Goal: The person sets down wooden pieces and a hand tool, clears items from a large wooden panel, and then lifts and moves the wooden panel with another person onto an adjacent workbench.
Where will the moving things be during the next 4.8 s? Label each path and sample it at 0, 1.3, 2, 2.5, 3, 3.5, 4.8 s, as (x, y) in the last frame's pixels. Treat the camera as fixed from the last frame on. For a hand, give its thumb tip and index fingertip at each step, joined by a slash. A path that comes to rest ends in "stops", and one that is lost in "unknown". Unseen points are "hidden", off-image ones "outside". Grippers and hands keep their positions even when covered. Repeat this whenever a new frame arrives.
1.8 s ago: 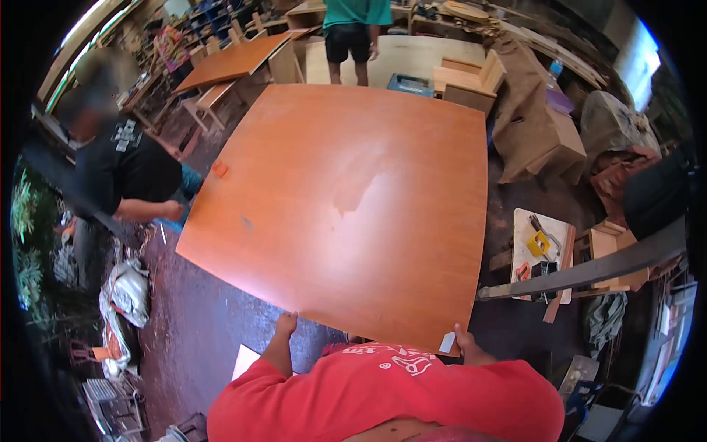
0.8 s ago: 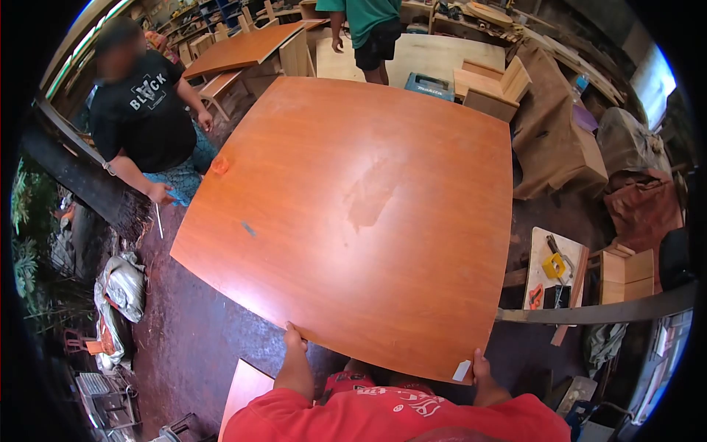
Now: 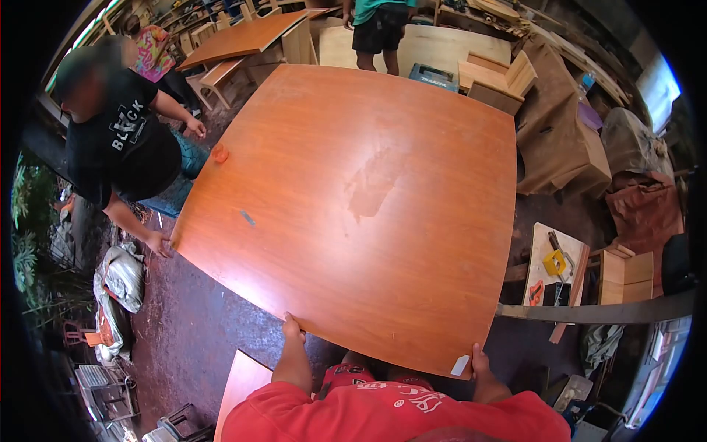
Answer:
large orange-brown wooden panel: (365, 199) (363, 199) (364, 199) (364, 198) (349, 211) (351, 211) (353, 199)
left hand: (285, 310)/(293, 312) (286, 309)/(292, 313) (286, 309)/(293, 313) (286, 310)/(293, 312) (283, 313)/(290, 310) (279, 315)/(280, 315) (337, 337)/(327, 317)
right hand: (476, 342)/(469, 344) (475, 342)/(470, 344) (476, 342)/(470, 344) (476, 342)/(470, 344) (475, 340)/(469, 340) (472, 338)/(473, 336) (479, 329)/(473, 328)

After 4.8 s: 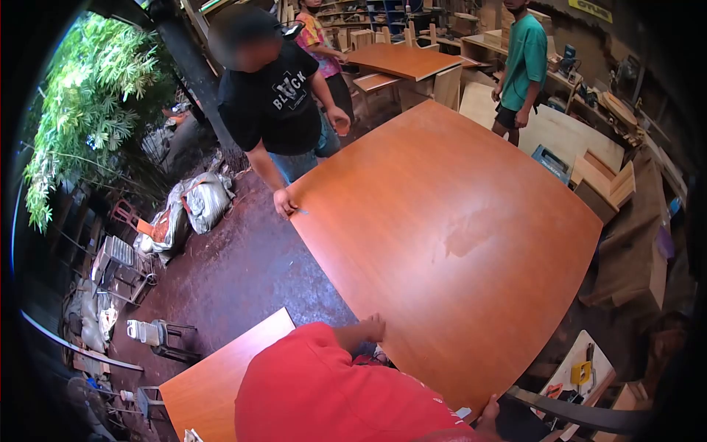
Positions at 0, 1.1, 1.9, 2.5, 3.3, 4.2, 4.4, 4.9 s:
left hand: (382, 336)/(383, 317) (395, 347)/(385, 324) (385, 323)/(378, 303) (388, 330)/(383, 310) (352, 328)/(354, 304) (305, 258)/(315, 245) (301, 244)/(302, 228) (320, 286)/(327, 270)
right hand: (493, 391)/(489, 389) (516, 380)/(504, 381) (507, 384)/(496, 386) (553, 343)/(544, 339) (459, 400)/(452, 408) (399, 363)/(391, 370) (396, 376)/(387, 383) (390, 374)/(381, 381)

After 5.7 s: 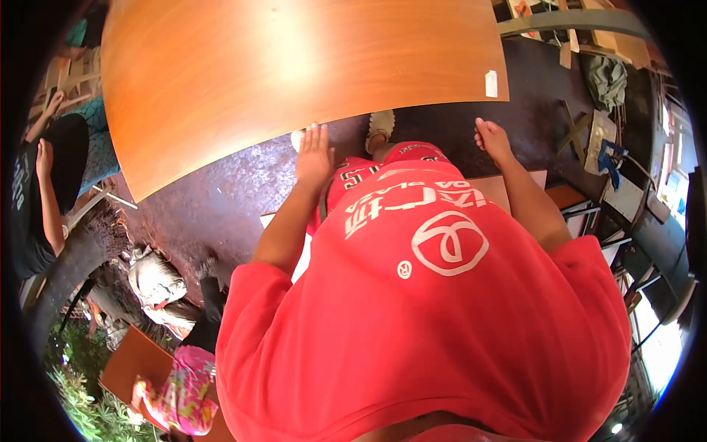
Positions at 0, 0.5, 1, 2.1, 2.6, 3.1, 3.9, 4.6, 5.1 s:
large orange-brown wooden panel: (282, 33) (282, 33) (282, 33) (282, 33) (282, 33) (282, 33) (282, 33) outside outside
left hand: (332, 145)/(321, 123) (295, 149)/(278, 129) (288, 151)/(269, 133) (217, 141)/(219, 143) (208, 154)/(215, 155) (177, 171)/(185, 172) (206, 154)/(212, 151) (236, 135)/(248, 128) (225, 133)/(241, 135)
right hand: (478, 116)/(477, 129) (483, 112)/(481, 121) (480, 114)/(479, 123) (422, 105)/(427, 112) (359, 102)/(372, 114) (358, 109)/(368, 120) (396, 111)/(407, 116) (491, 82)/(507, 84) (494, 79)/(488, 84)

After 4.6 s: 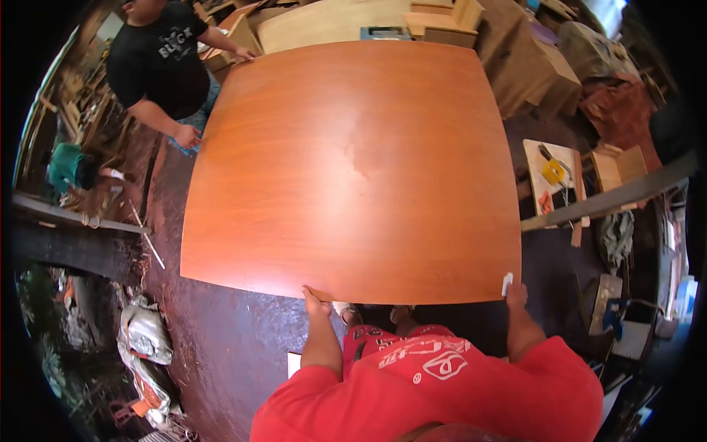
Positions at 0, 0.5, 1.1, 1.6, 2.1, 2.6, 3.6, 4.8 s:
large orange-brown wooden panel: (356, 160) (370, 158) (365, 161) (352, 164) (364, 191) (323, 224) (458, 250) (505, 277)
left hand: (301, 284)/(310, 282) (294, 279)/(302, 284) (293, 282)/(302, 282) (259, 298)/(268, 290) (222, 352)/(229, 314) unknown
right hand: (506, 283)/(520, 281) (510, 279)/(505, 282) (518, 250)/(514, 259) (520, 264)/(512, 271) (541, 277)/(535, 285) (545, 292)/(536, 299) (525, 199)/(499, 219) (492, 127)/(478, 131)

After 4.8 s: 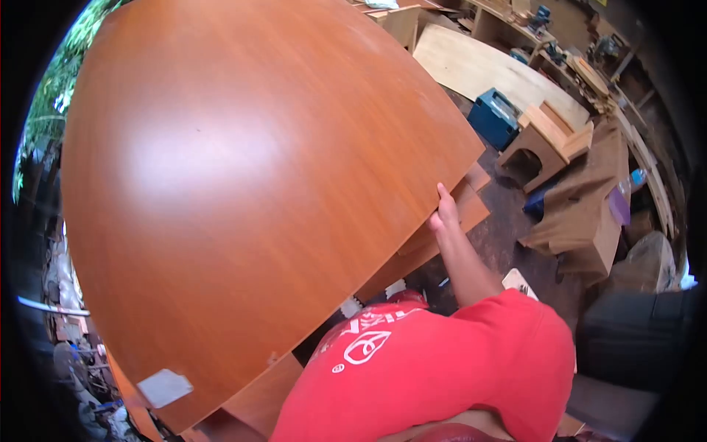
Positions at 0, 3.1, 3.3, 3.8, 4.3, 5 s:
large orange-brown wooden panel: (243, 155) (274, 91) (286, 57) (235, 85) (262, 68) (339, 110)
left hand: (121, 373)/(132, 340) (288, 82)/(250, 13) (335, 160)/(288, 121) (292, 168)/(265, 137) (277, 193)/(270, 156) (291, 221)/(297, 198)
right hand: (438, 182)/(429, 179) (306, 68)/(320, 59) (307, 54)/(322, 43) (277, 38)/(296, 26) (372, 85)/(384, 76) (380, 185)/(386, 183)

